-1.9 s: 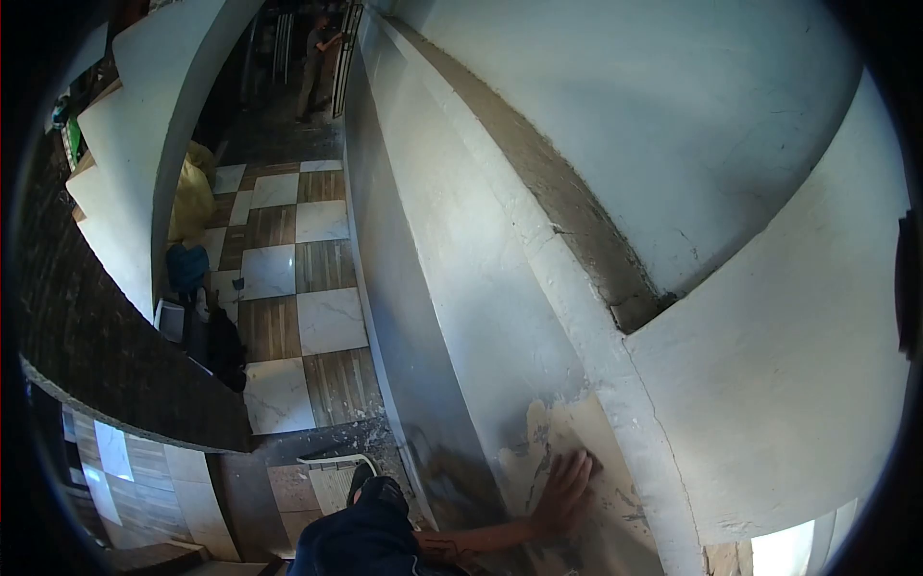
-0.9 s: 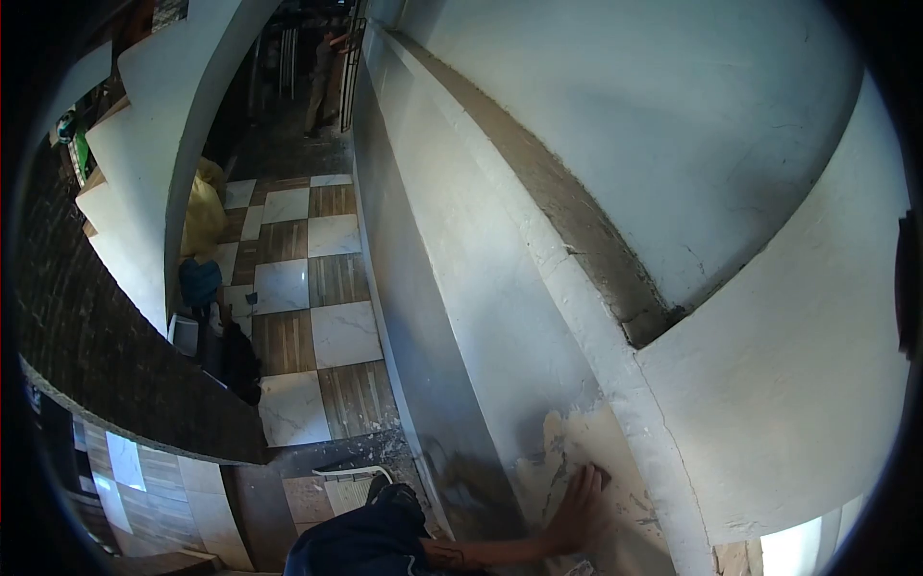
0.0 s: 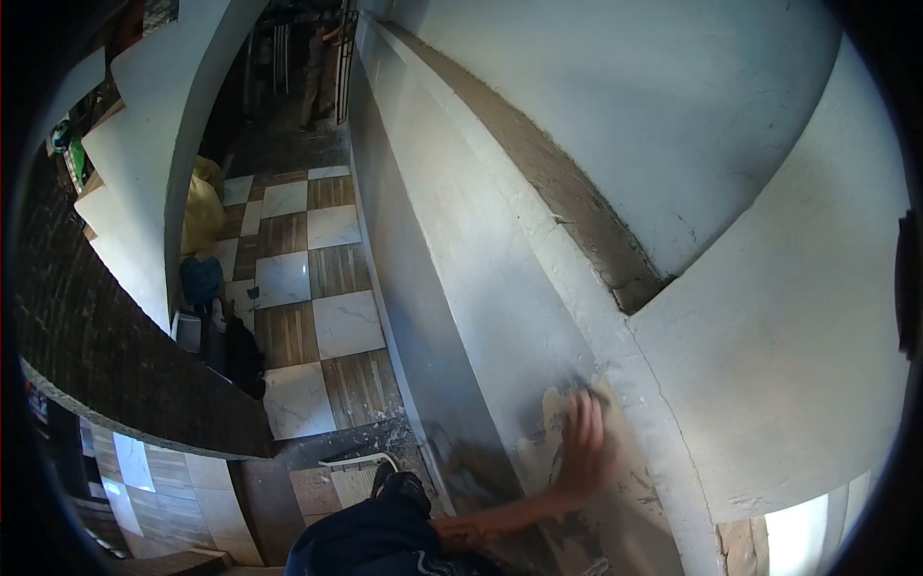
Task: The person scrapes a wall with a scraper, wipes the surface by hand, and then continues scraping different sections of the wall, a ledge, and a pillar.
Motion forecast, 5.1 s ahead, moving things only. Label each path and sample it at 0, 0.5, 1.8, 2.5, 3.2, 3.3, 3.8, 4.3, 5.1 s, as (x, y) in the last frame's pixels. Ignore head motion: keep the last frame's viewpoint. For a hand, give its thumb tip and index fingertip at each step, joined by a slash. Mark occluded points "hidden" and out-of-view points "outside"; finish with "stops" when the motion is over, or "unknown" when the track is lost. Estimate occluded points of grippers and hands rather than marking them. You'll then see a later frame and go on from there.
folded sandpaper: (596, 402) (591, 374) (592, 378) (632, 476) (587, 392) (586, 463) (598, 421) (597, 393) (526, 399)
metal scraper: (597, 569) (594, 568) (598, 572) (591, 567) (588, 573) (584, 569) (592, 565) outside (601, 425)
left hand: (620, 443)/(593, 401) (622, 424)/(591, 376) (617, 444)/(602, 389) (614, 523)/(629, 472) (622, 450)/(581, 396) (614, 485)/(581, 434) (633, 473)/(598, 416) (612, 431)/(595, 390) (535, 411)/(535, 379)
right hand: (597, 575)/outside outside outside outside outside/(598, 572) (599, 575)/(599, 555) (603, 567)/(605, 549) outside/(615, 566) (603, 430)/(614, 415)

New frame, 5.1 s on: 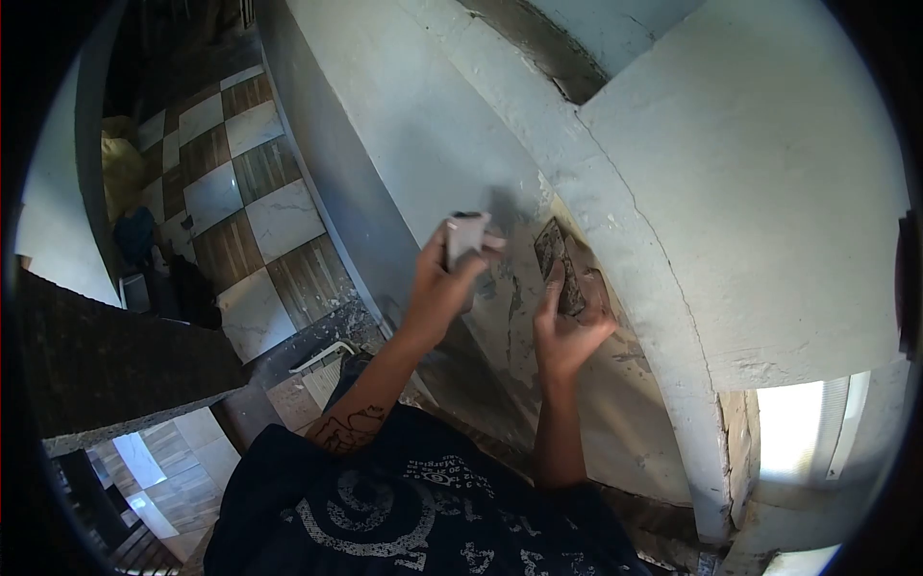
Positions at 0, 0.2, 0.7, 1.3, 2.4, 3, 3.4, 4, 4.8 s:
folded sandpaper: (464, 240) (509, 252) (522, 263) (520, 263) (445, 242) (432, 255) (419, 249) (422, 253) (422, 259)
metal scraper: (558, 265) (556, 253) (556, 255) (554, 253) (555, 262) (537, 255) (528, 252) (545, 248) (528, 221)
left hand: (476, 253)/(471, 216) (515, 275)/(525, 222) (512, 281)/(541, 222) (510, 284)/(539, 226) (452, 252)/(464, 219) (443, 266)/(452, 233) (429, 260)/(438, 232) (433, 263)/(443, 234) (433, 269)/(444, 239)
right hand: (561, 272)/(573, 252) (557, 263)/(564, 239) (560, 264)/(565, 234) (556, 254)/(566, 229) (565, 262)/(571, 237) (545, 259)/(547, 239) (539, 252)/(542, 228) (558, 255)/(559, 233) (530, 236)/(535, 217)

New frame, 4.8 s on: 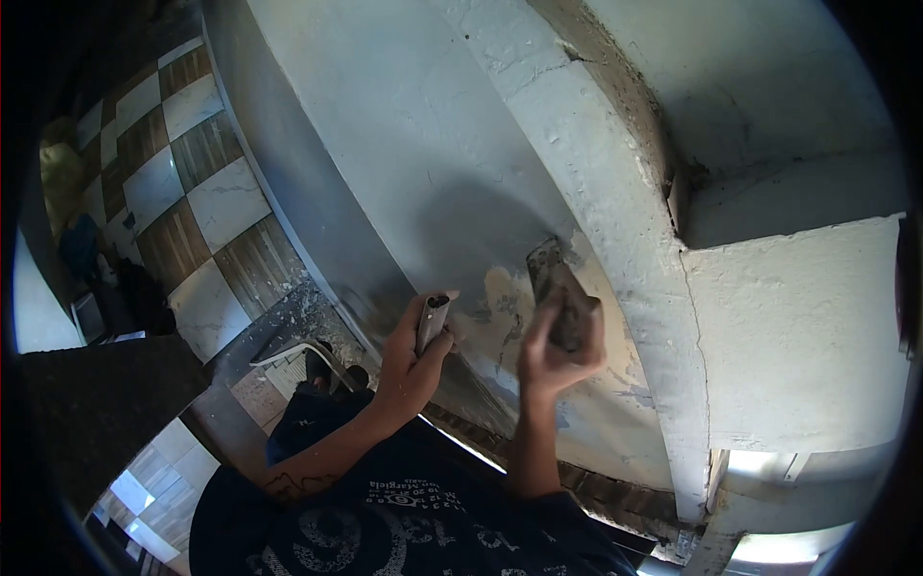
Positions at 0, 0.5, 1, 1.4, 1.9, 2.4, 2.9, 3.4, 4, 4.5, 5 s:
folded sandpaper: (431, 323) (421, 316) (397, 301) (413, 312) (407, 317) (414, 320) (434, 326) (434, 328) (409, 327) (406, 323) (414, 329)
metal scraper: (554, 288) (563, 309) (570, 304) (574, 319) (572, 324) (571, 317) (568, 304) (557, 297) (543, 290) (577, 304) (560, 290)
left hand: (446, 335)/(452, 297) (437, 329)/(441, 290) (415, 311)/(415, 271) (430, 322)/(435, 283) (425, 329)/(429, 289) (429, 330)/(433, 290) (449, 340)/(453, 301) (445, 341)/(451, 302) (424, 338)/(429, 297) (423, 335)/(426, 294) (430, 341)/(435, 301)
right hand: (555, 304)/(563, 285) (571, 315)/(581, 293) (578, 311)/(587, 290) (587, 329)/(594, 310) (583, 331)/(594, 310) (583, 321)/(589, 301) (579, 314)/(587, 292) (568, 307)/(571, 283) (566, 304)/(571, 283) (582, 311)/(591, 288) (575, 299)/(582, 277)

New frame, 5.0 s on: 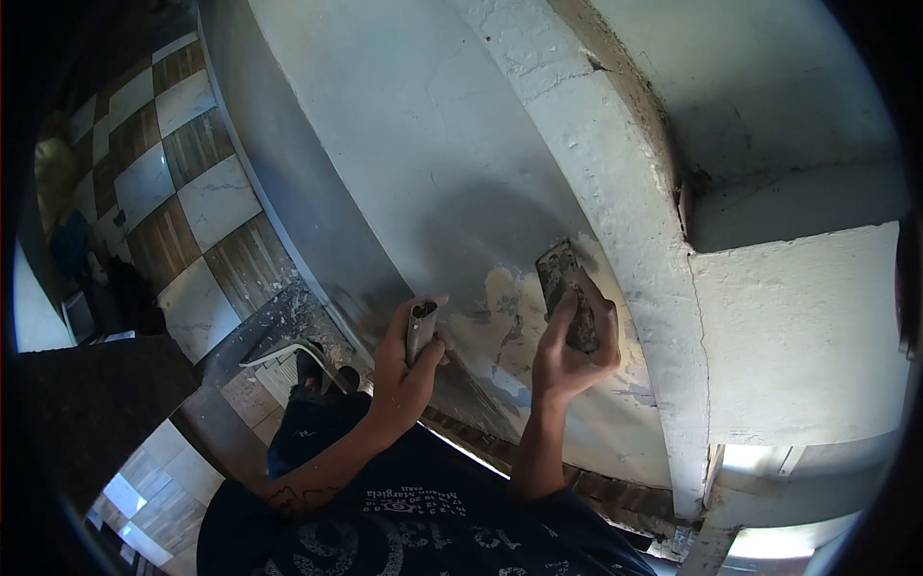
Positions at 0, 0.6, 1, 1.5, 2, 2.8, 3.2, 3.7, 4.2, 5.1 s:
folded sandpaper: (421, 330) (403, 326) (415, 326) (406, 323) (392, 313) (398, 343) (389, 382) (409, 387) (481, 367) (554, 361)
metal scraper: (567, 291) (571, 288) (570, 282) (506, 282) (463, 290) (460, 347) (440, 380) (475, 406) (534, 374) (582, 319)
left hand: (437, 342)/(441, 302) (418, 336)/(420, 296) (430, 338)/(433, 299) (422, 335)/(424, 297) (409, 324)/(406, 284) (439, 343)/(426, 333) (418, 381)/(398, 363) (443, 392)/(425, 380) (510, 379)/(495, 343) (602, 385)/(576, 315)
right hand: (581, 300)/(588, 279) (580, 299)/(592, 281) (585, 291)/(593, 273) (515, 287)/(519, 269) (470, 296)/(472, 276) (477, 359)/(460, 344) (449, 397)/(433, 383) (483, 412)/(466, 402) (537, 390)/(530, 382) (581, 335)/(584, 322)

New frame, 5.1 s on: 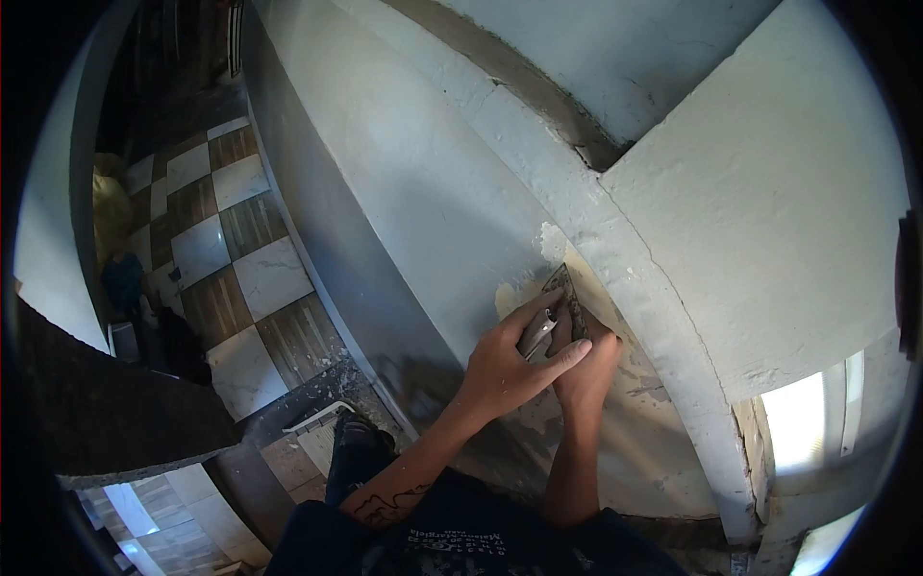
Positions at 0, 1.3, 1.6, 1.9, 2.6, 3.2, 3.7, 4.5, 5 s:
folded sandpaper: (538, 334) (525, 318) (531, 319) (530, 314) (520, 298) (520, 301) (524, 265) (528, 313) (520, 304)
metal scraper: (565, 300) (574, 309) (573, 320) (572, 320) (575, 318) (575, 318) (579, 297) (577, 318) (569, 308)
left hand: (586, 348)/(558, 296) (551, 313)/(546, 288) (553, 316)/(552, 286) (551, 314)/(552, 284) (556, 303)/(556, 303) (555, 305)/(558, 306) (560, 273)/(558, 272) (556, 303)/(551, 309) (548, 286)/(549, 303)
right hand: (567, 314)/(570, 304) (564, 327)/(577, 323) (547, 333)/(569, 327) (539, 333)/(568, 331) (546, 328)/(582, 330) (545, 329)/(580, 331) (557, 309)/(577, 311) (563, 323)/(579, 310) (559, 312)/(563, 306)

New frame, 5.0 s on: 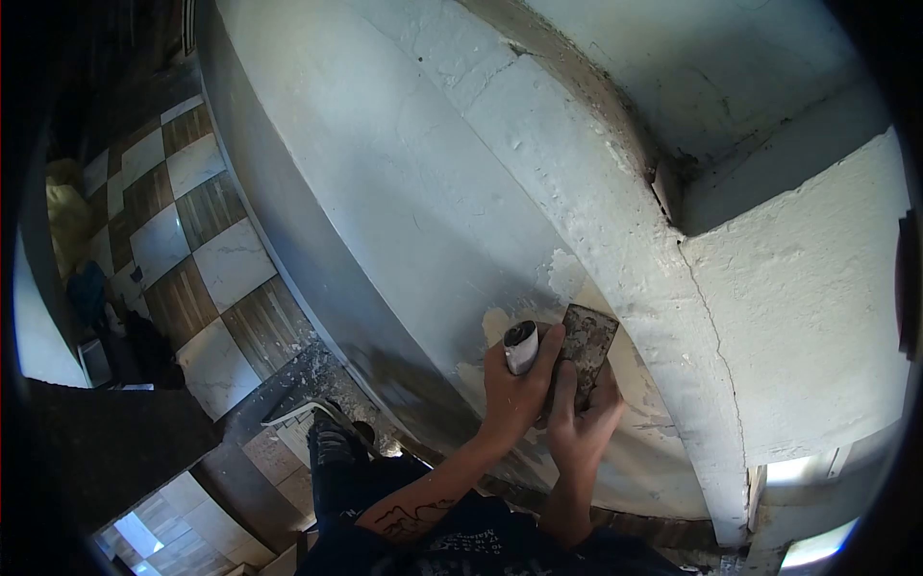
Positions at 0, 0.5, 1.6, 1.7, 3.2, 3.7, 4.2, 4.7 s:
folded sandpaper: (521, 347) (518, 342) (524, 316) (531, 325) (520, 343) (524, 322) (531, 329) (527, 302)
metal scraper: (583, 354) (584, 350) (590, 330) (599, 341) (585, 349) (596, 336) (599, 341) (595, 319)
left hand: (556, 326)/(555, 343) (557, 323)/(552, 333) (566, 299)/(568, 311) (572, 312)/(570, 325) (560, 325)/(560, 333) (573, 308)/(573, 311) (576, 310)/(571, 316) (575, 287)/(571, 298)
right hand: (572, 364)/(575, 352) (574, 361)/(573, 355) (578, 351)/(575, 346) (585, 359)/(580, 356) (562, 375)/(566, 373) (572, 351)/(585, 340) (582, 357)/(586, 346) (576, 333)/(583, 325)

